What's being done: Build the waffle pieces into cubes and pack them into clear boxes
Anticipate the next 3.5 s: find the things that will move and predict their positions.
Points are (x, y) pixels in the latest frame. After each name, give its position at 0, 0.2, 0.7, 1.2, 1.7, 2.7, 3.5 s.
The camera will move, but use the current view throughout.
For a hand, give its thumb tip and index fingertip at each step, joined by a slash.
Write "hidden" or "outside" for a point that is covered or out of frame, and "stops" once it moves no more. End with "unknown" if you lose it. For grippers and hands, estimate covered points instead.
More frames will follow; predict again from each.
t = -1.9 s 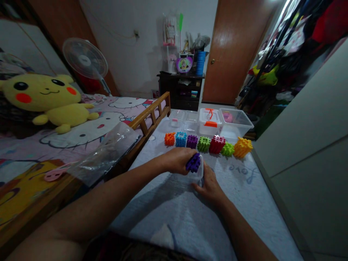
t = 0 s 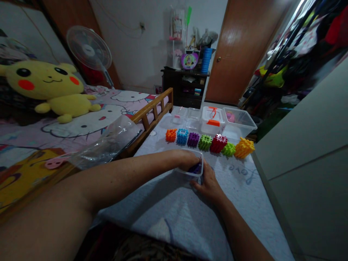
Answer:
dark purple waffle pieces: (195, 168) (194, 168) (195, 168) (191, 167) (190, 168) (174, 166) (148, 160)
clear square plastic box: (192, 170) (192, 169) (191, 170) (191, 166) (188, 167) (171, 166) (146, 162)
left hand: (188, 173)/(194, 167) (184, 172)/(192, 169) (181, 170)/(191, 172) (184, 153)/(196, 150) (175, 174)/(180, 167) (159, 170)/(162, 171) (136, 168)/(139, 157)
right hand: (193, 181)/(200, 157) (193, 181)/(200, 157) (194, 181)/(201, 157) (191, 179)/(203, 154) (191, 180)/(201, 155) (181, 181)/(185, 156) (153, 171)/(158, 149)

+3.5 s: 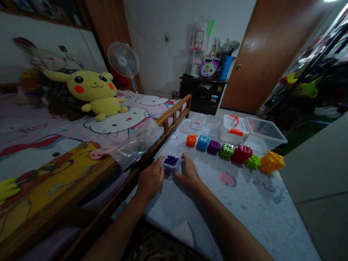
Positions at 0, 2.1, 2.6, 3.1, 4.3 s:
clear box with pink latches: (199, 122) (199, 119) (198, 119) (196, 114) (222, 184)
clear lid with handle: (200, 117) (199, 115) (199, 114) (196, 110) (222, 179)
right hand: (175, 173)/(181, 153) (200, 128)/(196, 122) (201, 128)/(197, 122) (198, 130)/(194, 120) (241, 175)/(237, 176)

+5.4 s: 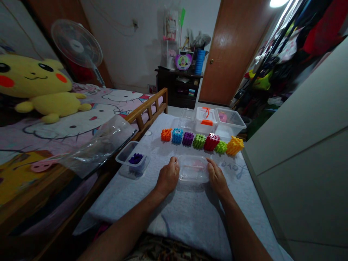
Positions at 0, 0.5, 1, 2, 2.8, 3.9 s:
clear lid with handle: (192, 167) (192, 167) (193, 168) (199, 163) (220, 171) (226, 170)
left hand: (176, 163)/(179, 163) (177, 160)/(178, 164) (175, 161)/(178, 162) (185, 184)/(181, 155) (182, 185)/(177, 154) (172, 178)/(177, 158)
right hand: (208, 163)/(203, 159) (208, 163)/(203, 158) (209, 164)/(203, 160) (210, 163)/(208, 162) (227, 168)/(224, 165) (202, 173)/(204, 158)

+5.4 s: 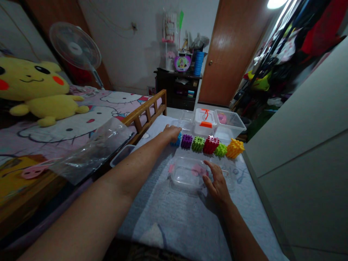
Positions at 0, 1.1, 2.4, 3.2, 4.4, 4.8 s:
clear box with pink latches: (188, 174) (188, 174) (189, 180) (188, 181) (179, 176) (179, 175)
light blue waffle piece stack: (177, 136) (195, 168) (193, 173) (193, 172) (182, 177) (179, 178)
left hand: (174, 141)/(180, 134) (188, 172)/(196, 164) (187, 181)/(193, 172) (186, 181)/(191, 172) (176, 182)/(181, 176) (175, 175)/(180, 176)
right hand: (204, 175)/(204, 162) (208, 174)/(207, 160) (204, 177)/(204, 162) (188, 188)/(198, 164) (185, 190)/(183, 181) (187, 187)/(184, 182)

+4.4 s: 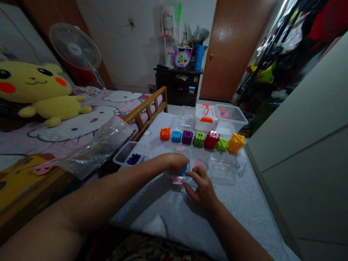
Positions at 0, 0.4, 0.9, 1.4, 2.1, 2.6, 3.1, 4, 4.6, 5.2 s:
light blue waffle piece stack: (177, 136) (177, 136) (177, 136) (178, 136) (179, 137) (179, 136) (186, 146) (184, 165) (185, 164) (186, 162)
left hand: (177, 176)/(182, 170) (177, 170)/(181, 171) (181, 153)/(188, 154) (175, 138)/(179, 131) (173, 141)/(180, 136) (174, 139)/(178, 134) (180, 153)/(187, 142) (184, 160)/(188, 157) (182, 163)/(188, 156) (182, 160)/(184, 158)
right hand: (186, 183)/(184, 175) (187, 180)/(185, 176) (188, 180)/(186, 178) (191, 183)/(188, 174) (193, 182)/(190, 173) (194, 181)/(191, 172) (194, 181)/(191, 173) (189, 188)/(184, 176) stops

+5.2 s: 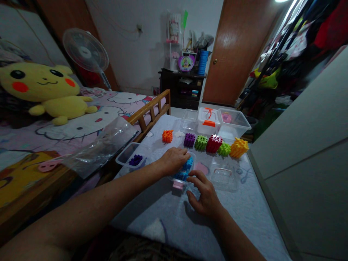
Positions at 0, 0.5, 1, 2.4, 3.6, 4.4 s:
left hand: (183, 163)/(186, 161) (184, 170)/(185, 169) (176, 177)/(179, 181) (182, 164)/(186, 162) (181, 162)/(183, 161) (182, 166)/(184, 163)

